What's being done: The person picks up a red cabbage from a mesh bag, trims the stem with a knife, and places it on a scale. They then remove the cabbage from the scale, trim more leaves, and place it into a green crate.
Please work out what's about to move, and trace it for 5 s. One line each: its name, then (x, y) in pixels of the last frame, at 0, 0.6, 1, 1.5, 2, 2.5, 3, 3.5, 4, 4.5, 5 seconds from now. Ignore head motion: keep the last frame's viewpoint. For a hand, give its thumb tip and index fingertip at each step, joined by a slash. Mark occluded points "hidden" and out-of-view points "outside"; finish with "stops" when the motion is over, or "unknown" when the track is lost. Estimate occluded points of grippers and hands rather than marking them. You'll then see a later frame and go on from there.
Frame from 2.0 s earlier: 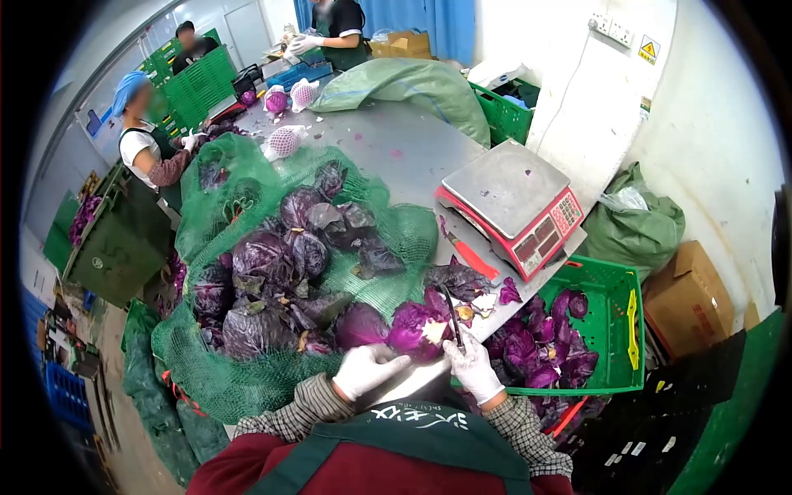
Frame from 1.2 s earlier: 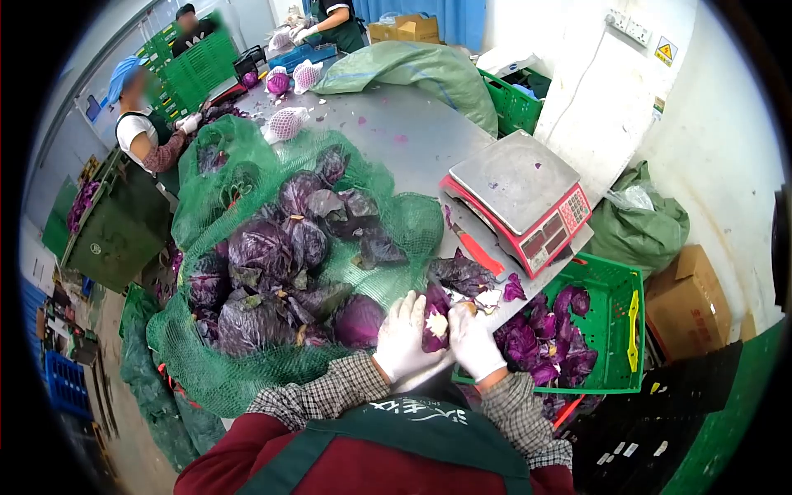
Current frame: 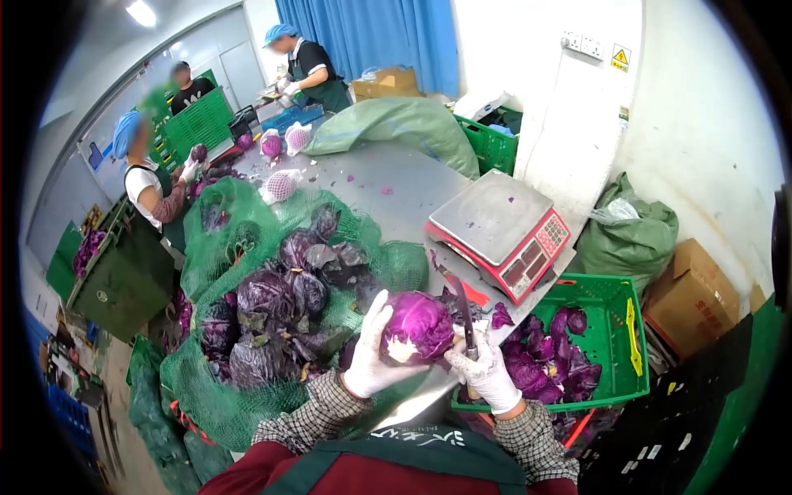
trimmed red cabbage: (417, 328) (455, 326) (472, 237) (483, 211) (458, 226) (453, 290) (455, 284) (419, 211) (422, 204) (427, 193) (435, 194)
curved knife with wooden handle: (465, 317) (494, 336) (529, 338) (478, 384) (434, 296) (457, 346) (489, 369) (451, 322) (545, 380) (477, 388) (515, 359)
pile of cabbage leaf trimmings: (455, 309) (455, 309) (455, 309) (455, 309) (455, 309) (455, 309) (455, 309) (459, 317) (497, 370) hidden hidden
left hand: (426, 367)/(390, 307) (454, 368)/(443, 301) (483, 260)/(447, 218) (486, 192)/(449, 160) (467, 209)/(445, 180) (460, 251)/(443, 219) (452, 306)/(456, 256) (401, 190)/(416, 198) (413, 185)/(425, 193) (430, 176)/(409, 187) (439, 197)/(416, 179)
right hand: (443, 363)/(450, 340) (477, 356)/(485, 338) (502, 378)/(510, 365) (457, 414)/(459, 397) (421, 325)/(428, 305) (443, 363)/(440, 364) (473, 376)/(466, 370) (441, 330)/(456, 317) (530, 388)/(523, 384) (460, 416)/(458, 406) (492, 378)/(493, 371)

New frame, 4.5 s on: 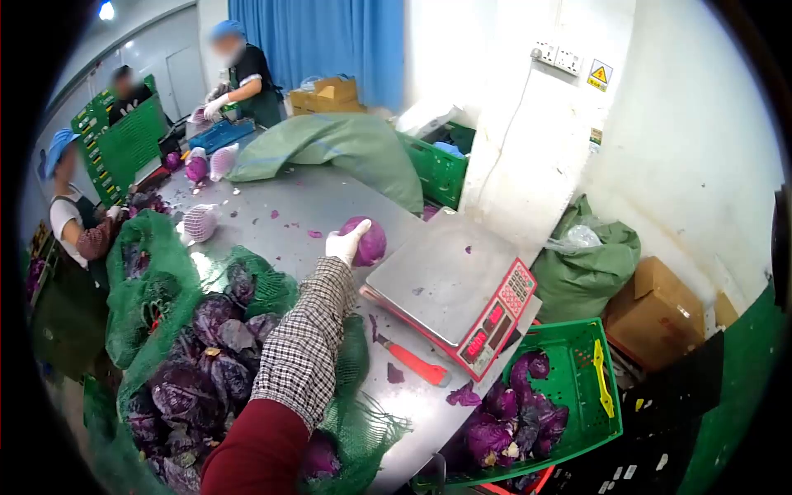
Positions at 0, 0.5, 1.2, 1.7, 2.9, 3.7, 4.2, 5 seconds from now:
trimmed red cabbage: (363, 241) (373, 241) (380, 241) stops
red cabbage: (190, 462) (190, 462) (190, 462) (190, 462) (190, 462) (356, 489) (372, 472) (372, 468)
curved knife with wooden handle: (439, 470) (482, 445) (512, 371) (477, 435) (352, 454) (438, 471) (485, 447) (403, 487)
left hand: (366, 222)/(342, 232) (377, 247)/(350, 222) (409, 263)/(397, 274) (310, 296)/(298, 314) (172, 486)/(135, 462) outside/(303, 488) outside/(342, 460) outside/(339, 459)
right hand: outside/(421, 489) (457, 469)/(457, 459) (500, 377)/(492, 384) (451, 457)/(446, 459) (352, 482)/(352, 485) outside/(403, 466) (454, 468)/(458, 471) outside

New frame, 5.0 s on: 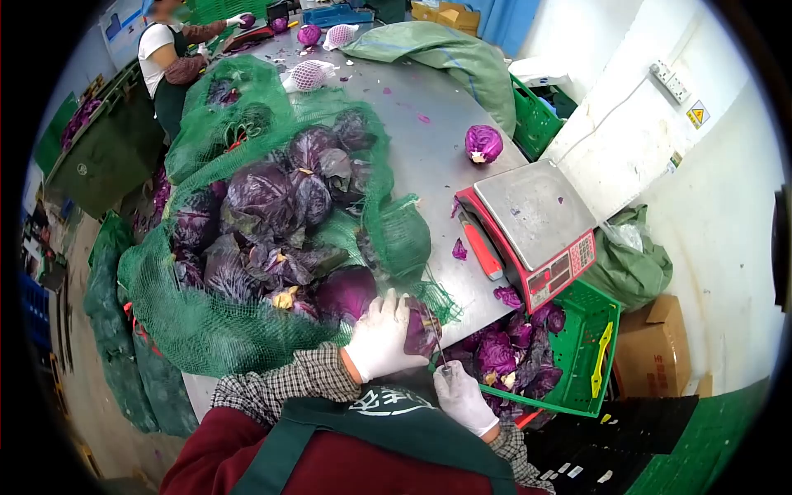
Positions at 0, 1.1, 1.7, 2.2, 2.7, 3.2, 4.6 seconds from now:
red cabbage: (411, 328) (418, 326) (424, 333) (400, 332) (422, 325) (405, 311) (429, 328)
curved knife with wooden handle: (439, 350) (564, 348) (449, 313) (471, 311) (499, 323) (526, 335) (459, 342)
left hand: (422, 361)/(399, 299) (414, 360)/(408, 291) (425, 361)/(430, 305) (380, 361)/(389, 304) (420, 359)/(427, 295) (411, 334)/(388, 276) (431, 365)/(419, 295)
right hand: (434, 380)/(441, 370) (554, 364)/(571, 348) (447, 328)/(449, 306) (461, 349)/(461, 332) (480, 352)/(503, 321) (514, 354)/(517, 357) (451, 360)/(460, 336)

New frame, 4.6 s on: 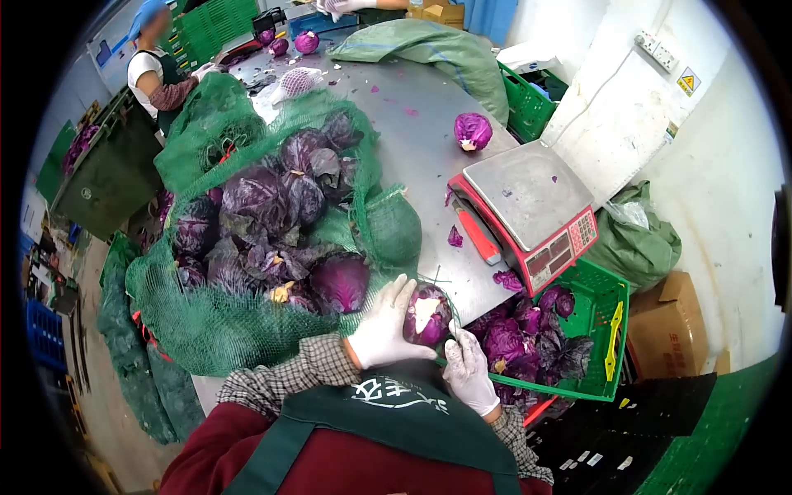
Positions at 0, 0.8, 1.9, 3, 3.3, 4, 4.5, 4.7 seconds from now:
red cabbage: (426, 316) (409, 322) (435, 316) (410, 315) (416, 320) (411, 316) (418, 309) (413, 309)
curved knife with wooden handle: (455, 327) (527, 330) hidden (445, 323) (434, 301) (432, 310) (439, 303) (442, 300)
left hand: (428, 352)/(411, 281) (398, 356)/(383, 294) (438, 348)/(427, 282) (410, 346)/(394, 276) (419, 353)/(400, 278) (406, 345)/(406, 281) (419, 328)/(402, 276) (418, 341)/(392, 277)
right hand: (448, 346)/(456, 321) (532, 328)/(515, 335) (446, 336)/(463, 307) (429, 340)/(435, 327) (428, 333)/(437, 315) (426, 331)/(430, 325) (492, 342)/(507, 322) (436, 339)/(448, 312)

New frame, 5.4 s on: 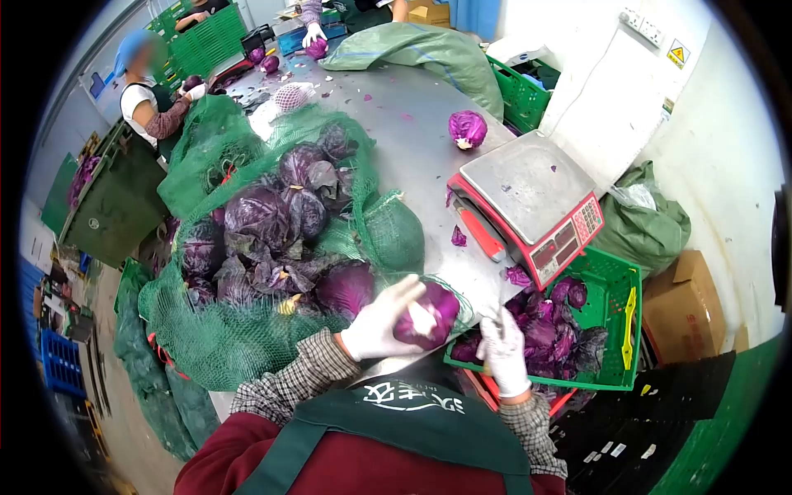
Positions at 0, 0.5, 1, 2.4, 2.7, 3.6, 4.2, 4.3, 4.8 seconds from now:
red cabbage: (426, 317) (426, 312) (435, 315) (433, 324) (419, 332) (373, 304) (372, 294) (374, 296) (380, 306)
curved knife with wooden handle: (500, 309) (462, 325) (443, 310) (438, 316) (519, 310) (450, 330) (406, 302) (435, 328) (448, 332)
left hand: (418, 347)/(419, 282) (434, 350)/(408, 276) (444, 344)/(424, 283) (444, 352)/(426, 292) (418, 362)/(409, 300) (359, 295)/(357, 278) (373, 308)/(340, 263) (356, 299)/(339, 263) (337, 330)/(363, 244)
right hand: (483, 321)/(487, 303) (451, 358)/(447, 351) (449, 340)/(455, 319) (447, 340)/(453, 319) (515, 316)/(517, 313) (444, 358)/(438, 344) (402, 330)/(410, 308) (417, 324)/(420, 324) (408, 356)/(439, 297)

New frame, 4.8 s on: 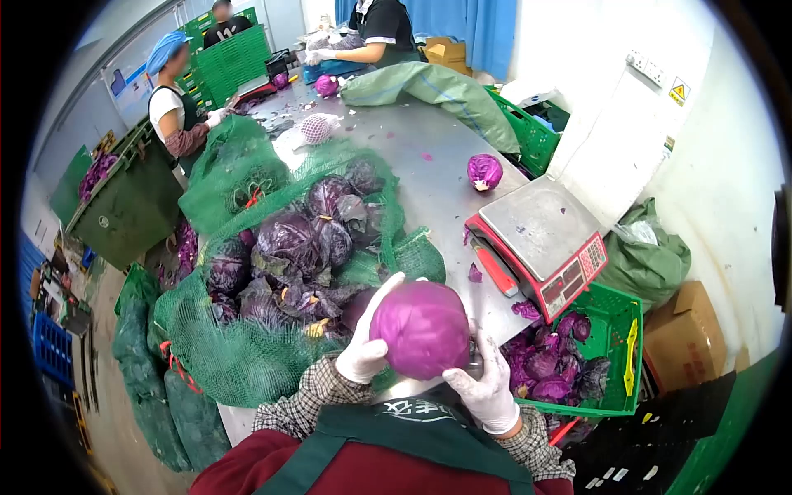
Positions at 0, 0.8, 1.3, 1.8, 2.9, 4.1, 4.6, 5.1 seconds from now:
red cabbage: (420, 329) (424, 335) (443, 359) (441, 344) (441, 341) hidden (257, 142) (257, 142)
curved knife with wooden handle: (476, 353) (494, 338) (518, 316) (462, 337) (463, 335) hidden (451, 330) (417, 388)
left hand: (386, 347)/(403, 275) (349, 298)/(409, 290) (423, 359)/(445, 321) (444, 373)/(428, 310) (449, 364)/(425, 314) unknown
right hand: (442, 374)/(469, 323) (472, 354)/(471, 344) (497, 337)/(501, 324) (457, 363)/(462, 339) (452, 355)/(452, 346) unknown

